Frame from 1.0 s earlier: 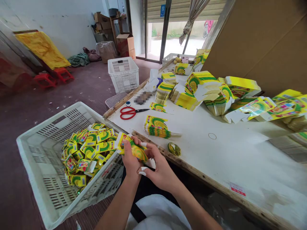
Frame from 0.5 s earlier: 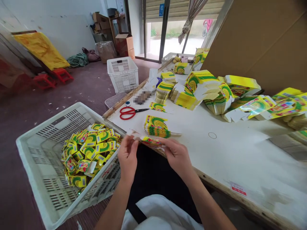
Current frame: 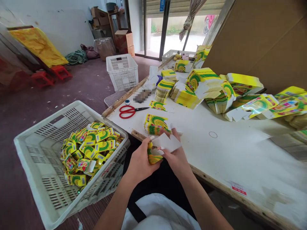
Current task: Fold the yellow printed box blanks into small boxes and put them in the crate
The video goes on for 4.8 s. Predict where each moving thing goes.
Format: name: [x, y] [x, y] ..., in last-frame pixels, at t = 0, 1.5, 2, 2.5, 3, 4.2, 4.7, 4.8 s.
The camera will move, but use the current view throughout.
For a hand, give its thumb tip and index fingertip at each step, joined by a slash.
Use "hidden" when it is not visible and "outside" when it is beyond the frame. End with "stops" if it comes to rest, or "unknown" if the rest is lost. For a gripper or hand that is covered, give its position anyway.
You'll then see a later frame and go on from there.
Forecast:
yellow printed box blank: [156, 121] [157, 121] [157, 121] [139, 140] [144, 144] [159, 151] [151, 149] [150, 149]
left hand: [159, 159]/[155, 139] [128, 138]/[101, 135] [147, 146]/[136, 136] [137, 140]/[144, 135] [137, 141]/[141, 138] [159, 159]/[158, 143] [151, 155]/[148, 142] [152, 156]/[148, 142]
right hand: [158, 146]/[168, 124] [168, 130]/[167, 119] [168, 131]/[163, 120] [154, 151]/[152, 135] [147, 157]/[147, 144] [160, 147]/[151, 135] [158, 152]/[153, 134] [159, 152]/[150, 139]

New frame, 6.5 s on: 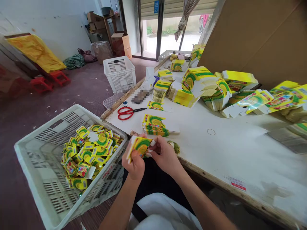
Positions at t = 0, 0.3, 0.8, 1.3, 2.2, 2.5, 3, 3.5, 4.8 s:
yellow printed box blank: [141, 146] [138, 144] [140, 142] [147, 135] [158, 152] [151, 151] [150, 148] [118, 138] hidden
yellow printed box blank: hidden [154, 121] [154, 121] [154, 121] [154, 121] [154, 121] [154, 121] [154, 121] [130, 145]
left hand: [135, 148]/[140, 137] [128, 143]/[133, 132] [131, 139]/[139, 138] [145, 147]/[126, 128] [158, 161]/[156, 141] [159, 157]/[154, 139] [152, 155]/[146, 141] [121, 138]/[117, 133] unknown
right hand: [149, 153]/[152, 148] [146, 154]/[152, 147] [142, 156]/[146, 145] [161, 138]/[151, 140] [157, 145]/[148, 138] [153, 156]/[144, 138] [159, 150]/[149, 145] [156, 135]/[162, 115] [143, 159]/[143, 141]

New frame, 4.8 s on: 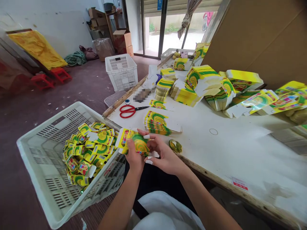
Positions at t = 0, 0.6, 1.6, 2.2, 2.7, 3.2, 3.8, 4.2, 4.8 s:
yellow printed box blank: [134, 142] [145, 142] [158, 141] [158, 147] [156, 146] [153, 142] [152, 144] [93, 143] [69, 177]
right hand: [146, 157]/[145, 139] [153, 146]/[149, 143] [163, 136]/[160, 124] [162, 135]/[152, 129] [158, 147]/[148, 135] [161, 144]/[152, 135] [157, 146]/[151, 141] [159, 140]/[163, 121] [164, 125]/[162, 118]

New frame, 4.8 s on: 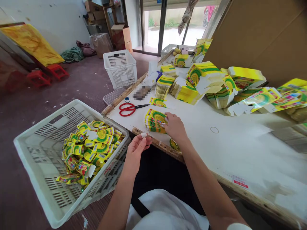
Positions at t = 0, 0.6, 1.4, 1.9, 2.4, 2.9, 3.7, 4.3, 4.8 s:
yellow printed box blank: [158, 116] [154, 120] [146, 142] [152, 140] [155, 144] [157, 149] [151, 144] [150, 144] [153, 143]
left hand: [146, 138]/[146, 135] [146, 139]/[148, 134] [143, 136]/[143, 136] [161, 152]/[151, 132] [161, 150]/[148, 132] [163, 154]/[156, 138] [158, 150]/[149, 137] [155, 149]/[148, 135] [158, 150]/[152, 135]
right hand: [165, 124]/[163, 116] [162, 132]/[162, 121] [153, 145]/[156, 144] [161, 141]/[152, 142] [158, 139]/[149, 132] [160, 137]/[148, 132] [156, 149]/[148, 145] [156, 150]/[147, 146] [160, 143]/[151, 143]

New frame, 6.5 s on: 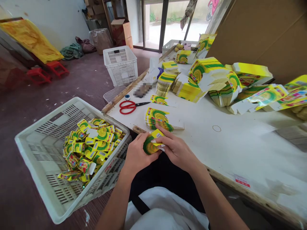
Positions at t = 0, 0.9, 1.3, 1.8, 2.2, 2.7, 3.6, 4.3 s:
yellow printed box blank: [153, 142] [156, 143] [157, 143] [159, 142] [151, 141] [95, 133] hidden hidden
yellow printed box blank: [158, 114] [158, 114] [158, 114] [158, 114] [158, 114] [157, 115] [138, 137] [152, 142]
left hand: [157, 150]/[152, 135] [156, 152]/[154, 136] [158, 152]/[155, 135] [162, 150]/[156, 133] [153, 147]/[148, 133] [119, 133]/[96, 126] [138, 138]/[140, 132] [160, 152]/[151, 134]
right hand: [163, 144]/[152, 143] [166, 151]/[150, 147] [162, 149]/[157, 135] [162, 146]/[161, 125] [156, 139]/[150, 125] [167, 123]/[164, 113] [144, 147]/[147, 138] [159, 140]/[162, 125]

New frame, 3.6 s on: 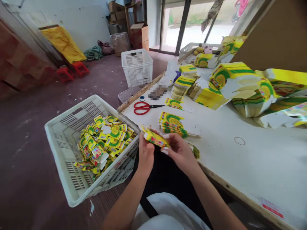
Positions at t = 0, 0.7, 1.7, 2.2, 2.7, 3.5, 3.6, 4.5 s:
yellow printed box blank: [154, 138] [169, 145] [164, 145] [166, 145] hidden hidden hidden hidden
yellow printed box blank: [172, 119] [172, 119] [172, 119] [172, 119] [171, 119] [148, 142] [157, 141] [165, 141]
left hand: [153, 139]/[154, 134] [174, 157]/[165, 137] [163, 153]/[161, 138] [166, 156]/[164, 139] [147, 138]/[130, 128] [141, 133]/[149, 137] unknown
right hand: [158, 149]/[161, 140] [175, 144]/[180, 129] [169, 150]/[164, 132] [168, 154]/[162, 141] [181, 129]/[178, 121] [152, 162]/[155, 145] [156, 156]/[159, 143] [169, 147]/[158, 151]

